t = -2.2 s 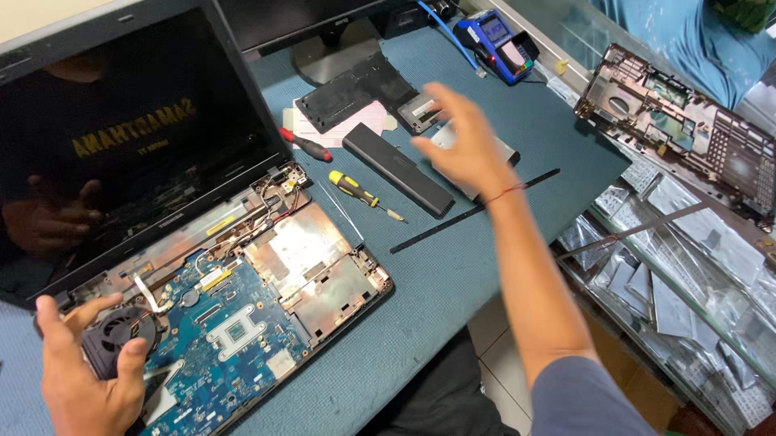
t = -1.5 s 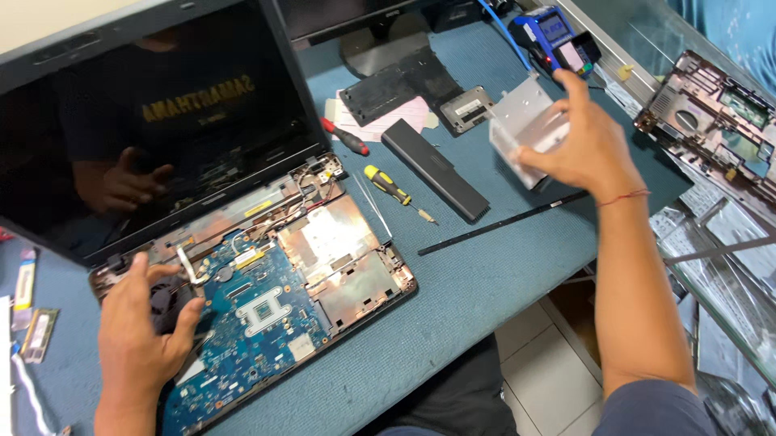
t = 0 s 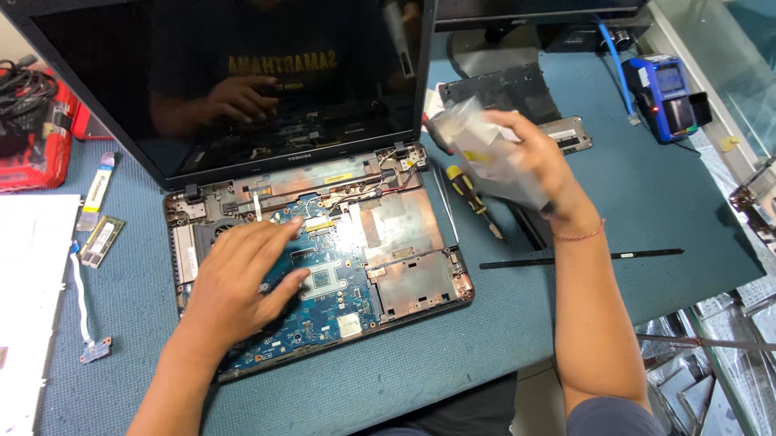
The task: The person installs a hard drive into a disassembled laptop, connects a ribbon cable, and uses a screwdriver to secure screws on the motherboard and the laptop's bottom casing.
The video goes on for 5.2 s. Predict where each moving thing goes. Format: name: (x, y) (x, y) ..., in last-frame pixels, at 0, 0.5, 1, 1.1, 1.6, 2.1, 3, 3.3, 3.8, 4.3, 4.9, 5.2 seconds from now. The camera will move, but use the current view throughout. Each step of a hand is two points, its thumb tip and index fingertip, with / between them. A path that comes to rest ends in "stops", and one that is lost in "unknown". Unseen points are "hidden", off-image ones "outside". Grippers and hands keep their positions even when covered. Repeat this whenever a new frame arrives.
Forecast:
silver optical drive: (487, 157) (427, 217) (429, 209) (436, 215) (443, 212) (438, 205) (434, 213) (403, 219) stops
long black laptop battery: (533, 225) (533, 225) (533, 225) (533, 225) (532, 155) (529, 169) stops
yellow and black screwdriver: (472, 200) (472, 200) (472, 200) (472, 200) (494, 151) (498, 158) stops
left hand: (304, 269)/(300, 223) (413, 268)/(408, 147) (418, 274)/(414, 162) (422, 273)/(415, 161) (432, 267)/(429, 163) (436, 258)/(432, 161) (403, 263)/(402, 170) (335, 254)/(325, 174) (205, 221)/(156, 191) (152, 225)/(137, 195) (145, 224)/(116, 197) (162, 222)/(131, 195)
right hand: (486, 168)/(482, 112) (490, 130)/(416, 189) (452, 160)/(431, 160) (467, 169)/(441, 165) (502, 185)/(490, 182) (452, 181)/(452, 155) (452, 202)/(466, 180) (435, 213)/(443, 183) (443, 206)/(443, 185) (443, 206)/(445, 186) (455, 194)/(453, 184) (452, 206)/(450, 202)

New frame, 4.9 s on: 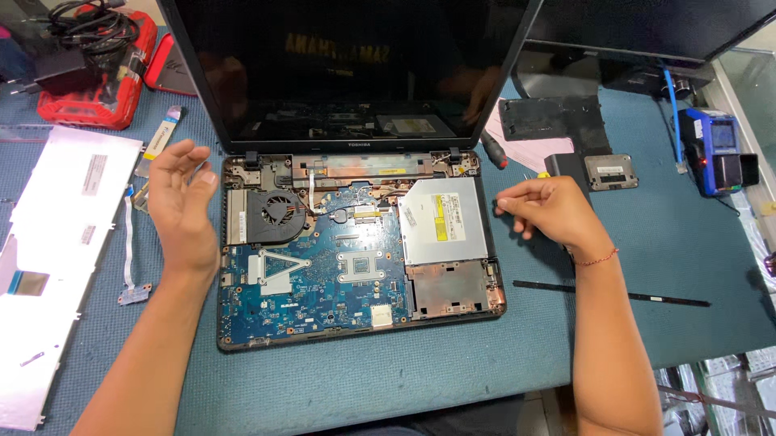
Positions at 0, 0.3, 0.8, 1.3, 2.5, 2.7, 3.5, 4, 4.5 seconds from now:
left hand: (212, 177)/(189, 146) (227, 179)/(203, 147) (232, 180)/(209, 149) (237, 180)/(214, 151) (236, 176)/(193, 143) (239, 182)/(196, 145) (212, 175)/(168, 141) (228, 178)/(193, 146) (230, 180)/(194, 149)
right hand: (501, 206)/(498, 197) (495, 217)/(493, 213) (499, 205)/(496, 200) (501, 196)/(498, 194) (494, 201)/(489, 198) (492, 206)/(487, 207) (503, 208)/(487, 209) (497, 203)/(490, 216) (496, 207)/(483, 211)

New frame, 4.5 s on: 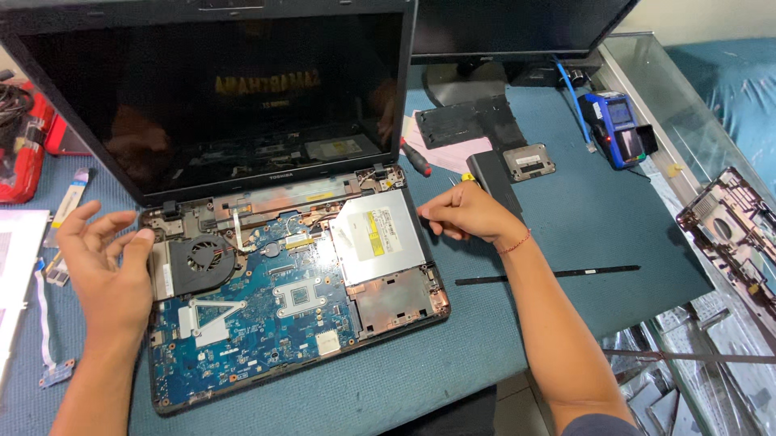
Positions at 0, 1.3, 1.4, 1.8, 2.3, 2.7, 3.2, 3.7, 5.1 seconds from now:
small blue board with white ribbon cable: (45, 329) (45, 329) (45, 329) (45, 329) (45, 329) (45, 329) (45, 329) (38, 212) (145, 208)
left hand: (144, 232)/(95, 207) (146, 232)/(88, 204) (142, 232)/(84, 206) (148, 232)/(91, 204) (149, 232)/(91, 205) (155, 231)/(96, 204) (135, 223)/(87, 200) (16, 233)/outside (148, 314)/(120, 290)
right hand: (424, 213)/(415, 218) (425, 207)/(420, 210) (425, 209)/(419, 211) (422, 206)/(433, 229) (420, 206)/(438, 231) (417, 204)/(442, 233) (422, 198)/(425, 215) (431, 205)/(420, 210) (419, 220)/(414, 208)

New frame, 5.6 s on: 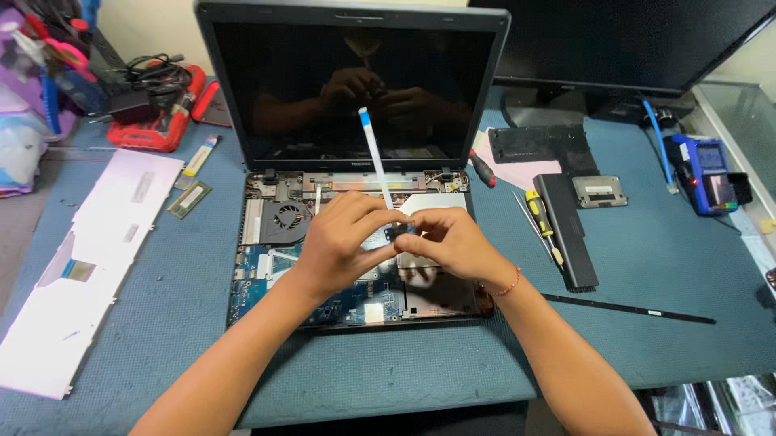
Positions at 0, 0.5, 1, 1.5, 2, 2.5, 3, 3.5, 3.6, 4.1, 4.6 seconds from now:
small blue board with white ribbon cable: (381, 176) (411, 256) (425, 265) (439, 309) (431, 311) (432, 310) (431, 304) stops
left hand: (408, 234)/(404, 220) (388, 237)/(382, 240) (396, 257)/(395, 250) (411, 288)/(408, 285) (407, 287)/(405, 283) (409, 286)/(406, 282) (405, 281)/(402, 278) (406, 279)/(403, 277) (405, 280)/(402, 278) (399, 277)/(396, 275) (395, 280)/(389, 279)
right hand: (394, 240)/(401, 243) (440, 250)/(426, 236) (462, 265)/(453, 236) (493, 310)/(488, 281) (485, 314)/(485, 283) (485, 307)/(482, 278) (484, 302)/(481, 271) (484, 300)/(481, 269) (482, 304)/(481, 271) (482, 287)/(485, 273) (482, 293)/(479, 277)

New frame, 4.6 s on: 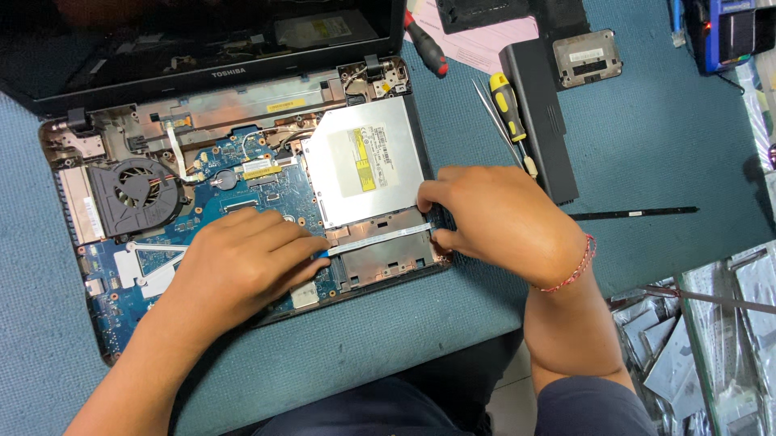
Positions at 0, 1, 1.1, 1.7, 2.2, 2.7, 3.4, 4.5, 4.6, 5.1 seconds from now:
small blue board with white ribbon cable: (386, 237) (325, 252) stops
left hand: (324, 254)/(316, 252) (289, 272)/(281, 257) (288, 270)/(278, 256) (290, 273)/(286, 255) (291, 275)/(283, 256) (293, 273)/(281, 256) (321, 264)/(302, 253) (269, 259)/(268, 240) (280, 263)/(282, 239) (305, 267)/(302, 251)
right hand: (442, 238)/(437, 216) (339, 264)/(321, 248) (340, 261)/(321, 249) (330, 259)/(325, 256) (329, 259)/(325, 253) (327, 258)/(321, 253) (325, 257)/(335, 255) (330, 261)/(321, 256) (332, 261)/(324, 257) (328, 261)/(334, 250)

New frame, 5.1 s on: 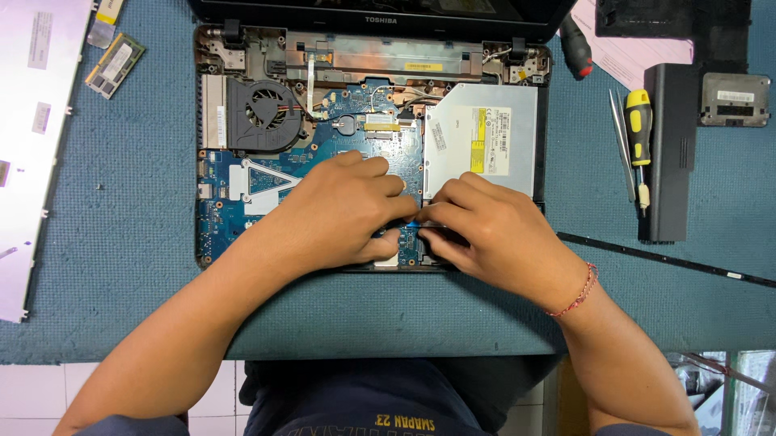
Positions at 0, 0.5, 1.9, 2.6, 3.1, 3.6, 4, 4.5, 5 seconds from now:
small blue board with white ribbon cable: (417, 224) (422, 224) (479, 221) stops
red and black screwdriver: (575, 46) (575, 46) (575, 46) outside (564, 84) (469, 128) (466, 144) (630, 8) outside
opened Toshiba laptop: (380, 59) (380, 59) (380, 59) (380, 59) (380, 59) (380, 59) (380, 59) (408, 35) (401, 65)
left hand: (395, 230)/(396, 215) (407, 238)/(399, 212) (384, 163)/(371, 167) (390, 145)/(378, 143) (381, 128)/(339, 16) (384, 128)/(365, 114) (367, 112)/(385, 115) outside outside
right hand: (423, 231)/(432, 222) (423, 230)/(435, 223) (610, 73)/(616, 63) (704, 27)/(692, 25) (638, 112)/(634, 81) (540, 128)/(523, 95) (474, 152)/(475, 148) (623, 78)/(586, 53) (742, 55)/(684, 58)

